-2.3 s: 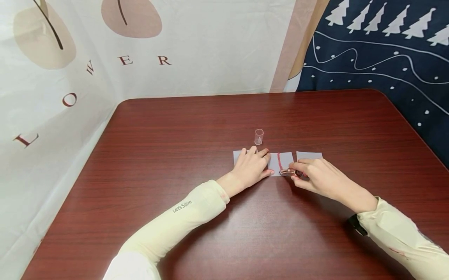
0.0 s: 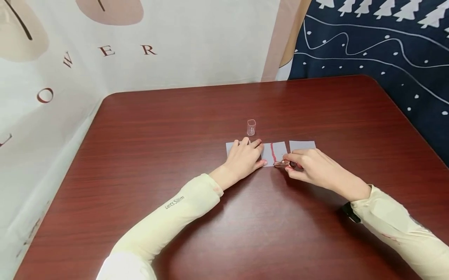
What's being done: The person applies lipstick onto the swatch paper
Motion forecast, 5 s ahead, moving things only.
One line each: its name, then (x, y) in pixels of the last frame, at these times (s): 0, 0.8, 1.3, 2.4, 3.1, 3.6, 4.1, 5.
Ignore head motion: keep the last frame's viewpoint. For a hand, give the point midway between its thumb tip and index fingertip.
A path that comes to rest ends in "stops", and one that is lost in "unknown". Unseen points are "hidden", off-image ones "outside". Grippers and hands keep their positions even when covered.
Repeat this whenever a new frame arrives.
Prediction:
metallic tube of red lipstick: (284, 164) (285, 165) (291, 149) (321, 132) (314, 137) (309, 140) (305, 140) (305, 141)
left hand: (259, 154) (260, 154) (259, 155) (267, 151) (285, 160) (279, 161) stops
right hand: (280, 165) (282, 167) (290, 150) (319, 133) (311, 137) (304, 141) stops

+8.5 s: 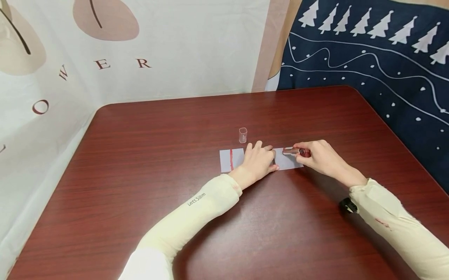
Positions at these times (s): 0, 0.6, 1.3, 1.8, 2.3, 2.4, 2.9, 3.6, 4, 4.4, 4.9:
right hand: (290, 152) (291, 153) (290, 154) (291, 156) (291, 157) (291, 157) (291, 158) (291, 159) stops

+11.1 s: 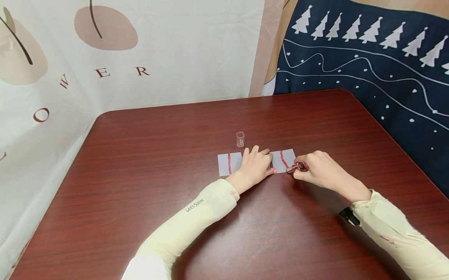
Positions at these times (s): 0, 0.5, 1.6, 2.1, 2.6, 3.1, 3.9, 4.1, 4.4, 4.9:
metallic tube of red lipstick: (296, 167) (296, 168) (297, 167) (297, 168) (305, 160) (300, 146) (290, 149) stops
left hand: (268, 165) (268, 165) (268, 165) (269, 165) (269, 165) (270, 160) (287, 145) (285, 145) (285, 143) (286, 147)
right hand: (291, 172) (290, 172) (291, 173) (292, 173) (299, 162) (299, 151) (291, 153) (288, 155) stops

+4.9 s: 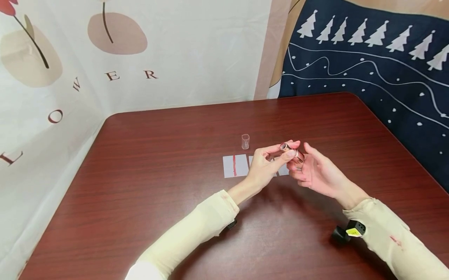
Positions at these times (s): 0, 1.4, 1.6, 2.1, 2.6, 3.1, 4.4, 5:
metallic tube of red lipstick: (293, 152) (305, 157) (304, 157) (307, 158) (307, 159) (304, 155) (292, 160) (289, 163)
clear plastic lipstick cap: (246, 142) (246, 142) (244, 140) (249, 142) (253, 143) (271, 147) (275, 162) (275, 165)
left hand: (291, 149) (241, 140) (241, 138) (244, 142) (249, 143) (264, 152) (266, 167) (267, 168)
right hand: (292, 154) (299, 161) (298, 160) (301, 160) (303, 159) (304, 154) (294, 158) (291, 160)

